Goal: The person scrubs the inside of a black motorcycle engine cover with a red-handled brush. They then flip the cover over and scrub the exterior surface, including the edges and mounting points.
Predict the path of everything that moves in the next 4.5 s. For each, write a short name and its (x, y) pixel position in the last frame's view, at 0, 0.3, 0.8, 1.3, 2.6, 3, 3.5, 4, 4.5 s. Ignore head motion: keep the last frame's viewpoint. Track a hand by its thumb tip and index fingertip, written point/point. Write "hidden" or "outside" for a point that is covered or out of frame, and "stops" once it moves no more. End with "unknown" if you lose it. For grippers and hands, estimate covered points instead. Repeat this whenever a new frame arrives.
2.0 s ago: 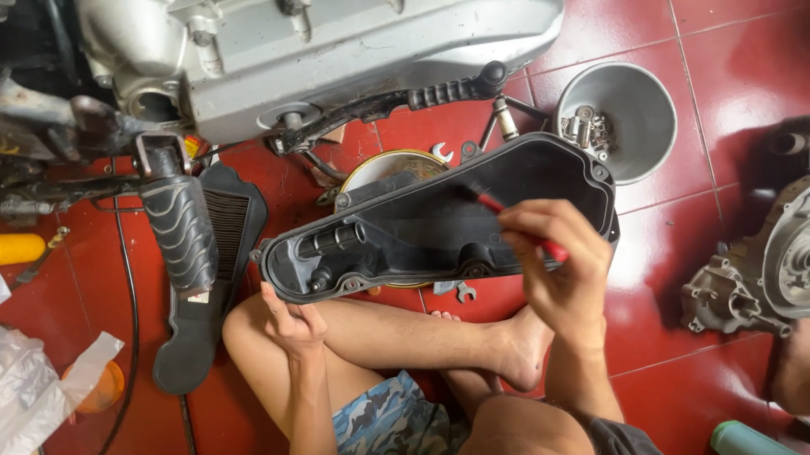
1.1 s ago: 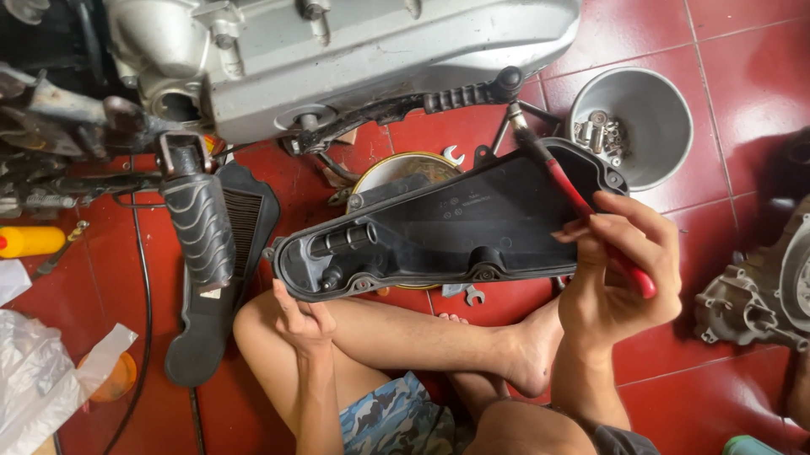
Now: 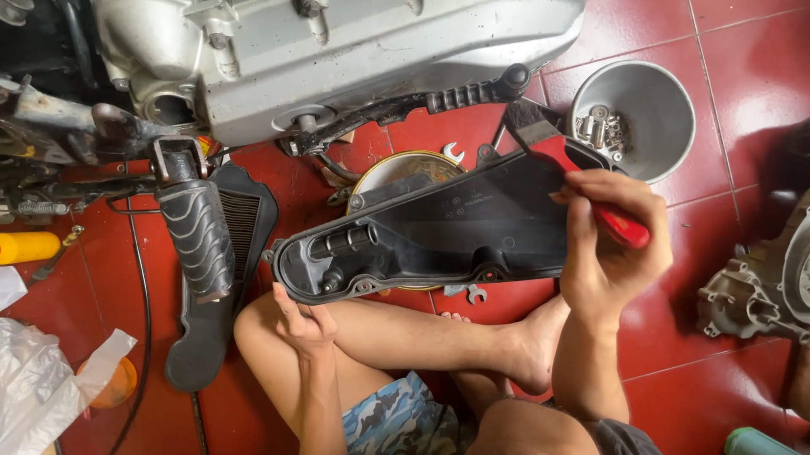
black plastic engine cover: (468, 225) (467, 225) (469, 227) (469, 224) (478, 220) (479, 218) (485, 217) stops
red-handled brush: (570, 169) (638, 174) (595, 189) (551, 230) (462, 247) (374, 302) (391, 239) (353, 246) (391, 222)
left hand: (301, 302)/(272, 285) (300, 301)/(271, 287) (300, 300)/(272, 284) (302, 299)/(273, 283) (313, 294)/(278, 281) (306, 297)/(268, 281) (310, 293)/(281, 277) (316, 292)/(285, 277) (318, 293)/(288, 275)
right hand: (594, 194)/(602, 192) (643, 203)/(658, 215) (622, 209)/(636, 213) (581, 261)/(593, 256) (462, 259)/(459, 259) (393, 345)/(383, 319) (383, 246)/(388, 246) (350, 254)/(353, 244) (407, 231)/(411, 213)

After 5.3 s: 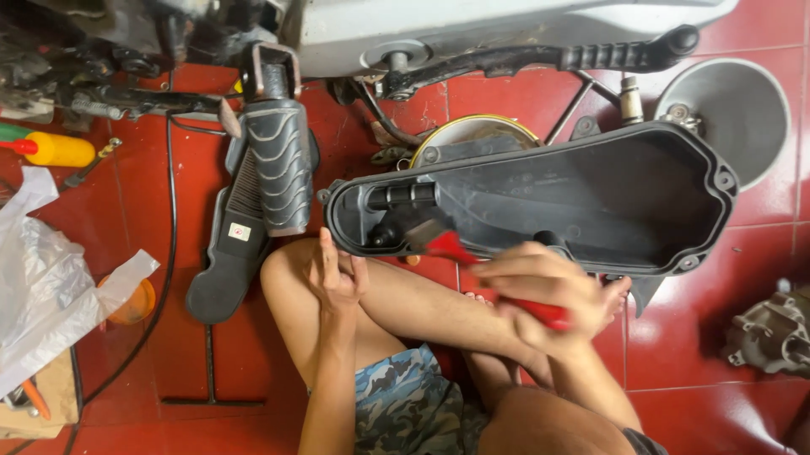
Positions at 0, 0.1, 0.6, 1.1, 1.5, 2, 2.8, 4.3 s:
red-handled brush: (476, 268) (453, 256) (457, 248) (465, 241) (513, 237) (537, 266) (541, 218) (640, 221)
right hand: (500, 305)/(494, 283) (479, 292)/(455, 271) (467, 292)/(455, 269) (468, 254)/(469, 254) (509, 256)/(513, 240) (551, 279)/(549, 268) (546, 228)/(540, 217) (645, 230)/(626, 221)

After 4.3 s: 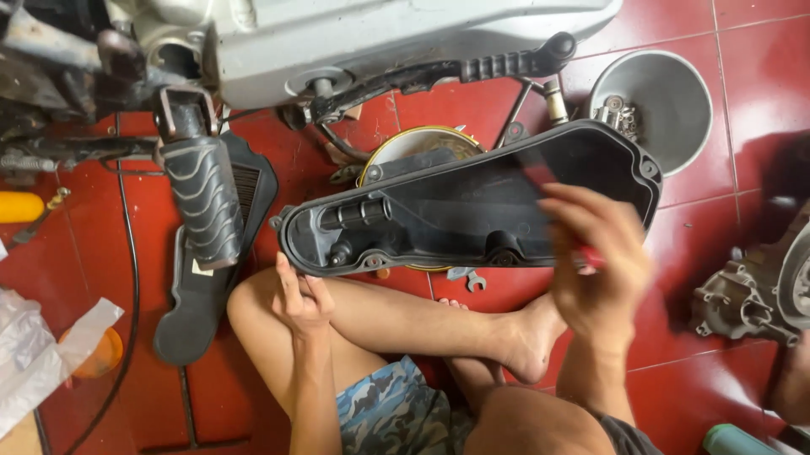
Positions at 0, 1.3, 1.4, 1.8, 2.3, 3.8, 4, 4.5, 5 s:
red-handled brush: (557, 206) (540, 200) (551, 211) (590, 223) (627, 222) (655, 229) (591, 224) (522, 235) (509, 236)
right hand: (563, 214)/(545, 208) (576, 184)/(573, 166) (581, 188)/(575, 166) (621, 188)/(617, 167) (620, 196)/(609, 167) (669, 207)/(666, 188) (603, 190)/(593, 179) (533, 229)/(527, 217) (536, 237)/(527, 224)

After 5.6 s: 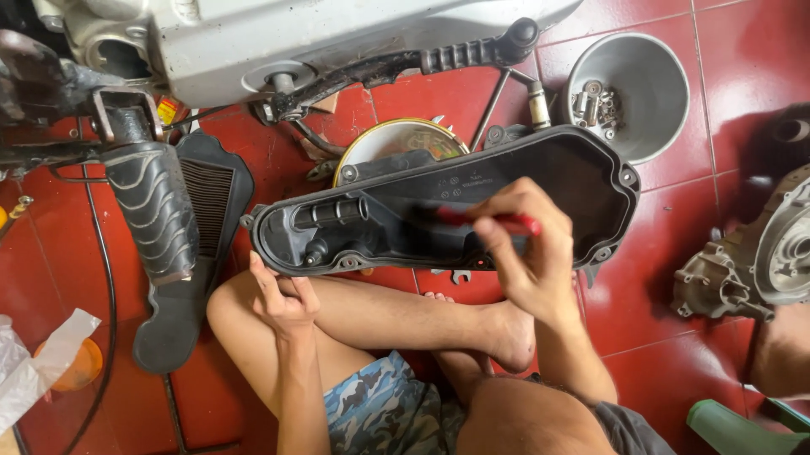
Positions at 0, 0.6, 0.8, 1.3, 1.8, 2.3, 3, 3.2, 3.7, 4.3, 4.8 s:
black plastic engine cover: (458, 206) (450, 192) (449, 193) (454, 192) (471, 190) (479, 188) (481, 189) (477, 191) (473, 183) stops
red-handled brush: (472, 219) (626, 199) (577, 191) (494, 214) (501, 204) (510, 204) (571, 190) (550, 194) (612, 164) (567, 198) (539, 206)
left hand: (290, 272)/(255, 255) (297, 266)/(269, 247) (299, 264)/(290, 260) (310, 258)/(297, 264) (270, 301)/(248, 279) (414, 182)/(384, 122) (407, 176)/(386, 126) (402, 176)/(384, 128) (394, 174)/(384, 128) stops
right hand: (480, 221)/(474, 212) (629, 203)/(627, 196) (577, 190)/(574, 185) (497, 219)/(492, 216) (499, 213)/(495, 209) (514, 213)/(506, 205) (564, 204)/(559, 196) (546, 207)/(538, 200) (631, 199)/(618, 192) (594, 229)/(581, 219) (560, 212)/(554, 205)

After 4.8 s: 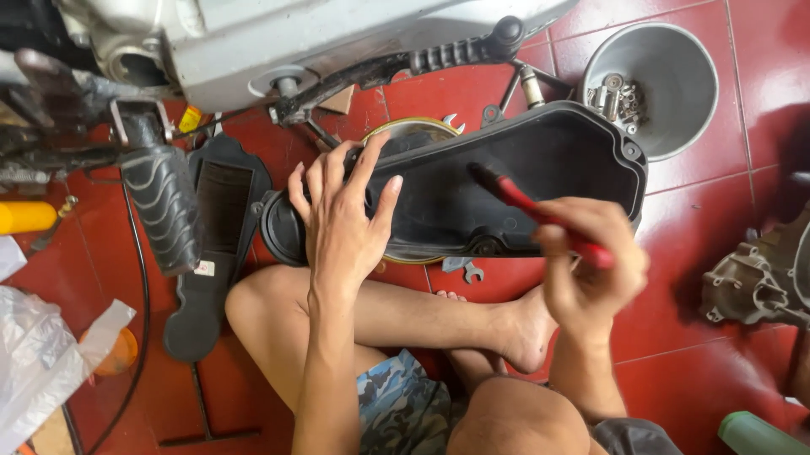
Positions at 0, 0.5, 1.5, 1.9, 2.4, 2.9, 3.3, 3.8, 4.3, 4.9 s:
black plastic engine cover: (468, 191) (475, 190) (472, 191) (473, 189) (467, 193) (467, 194) (466, 209) (473, 215) (463, 215) (462, 212)
red-handled brush: (537, 211) (539, 205) (591, 197) (596, 191) (712, 201) (651, 198) (581, 226) (593, 227) (581, 226) (582, 226)
left hand: (394, 181)/(386, 138) (392, 181)/(386, 135) (378, 188)/(386, 136) (378, 188)/(388, 137) (377, 189)/(387, 137) (373, 189)/(387, 138) (375, 197)/(388, 144) stops
right hand: (557, 217)/(552, 210) (555, 203)/(546, 198) (588, 208)/(582, 206) (593, 203)/(590, 205) (706, 237)/(696, 240) (659, 218)/(658, 215) (600, 234)/(596, 225) (597, 241)/(592, 239) (603, 243)/(592, 243) (585, 248)/(577, 243)

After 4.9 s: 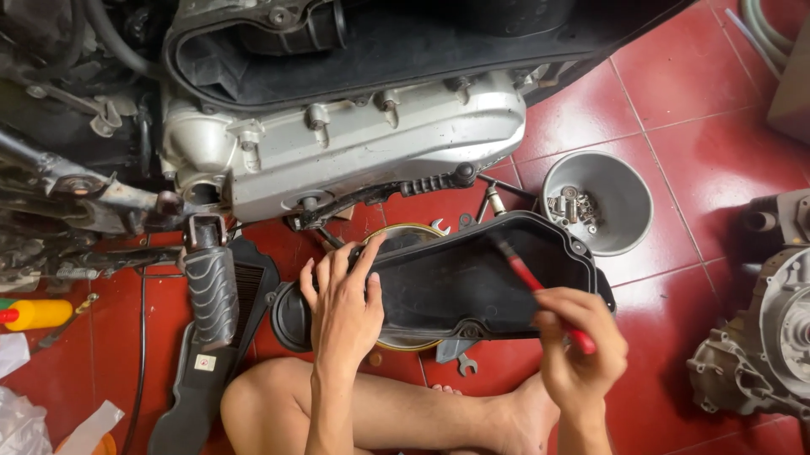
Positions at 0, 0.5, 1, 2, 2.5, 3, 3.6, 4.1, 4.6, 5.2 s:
black plastic engine cover: (445, 286) (442, 278) (441, 271) (440, 268) (447, 283) (444, 282) (450, 289) (453, 302) (450, 282) (421, 270)
red-handled brush: (540, 292) (508, 297) (508, 287) (521, 270) (570, 286) (601, 308) (619, 350) (580, 300) (556, 272) (540, 272)
left hand: (371, 280)/(382, 236) (368, 275)/(380, 232) (365, 275)/(376, 230) (366, 270)/(375, 227) (367, 277)/(376, 245) (351, 283)/(367, 277) (367, 321)/(368, 325) (352, 338)/(363, 297) (381, 320)/(357, 302) (324, 350)/(279, 332)
right hand: (545, 310)/(539, 306) (519, 315)/(507, 310) (511, 309)/(503, 297) (534, 290)/(531, 279) (597, 319)/(596, 300) (673, 329)/(660, 329) (677, 310)/(658, 311) (642, 272)/(608, 267) (613, 244)/(579, 235) (594, 255)/(575, 240)

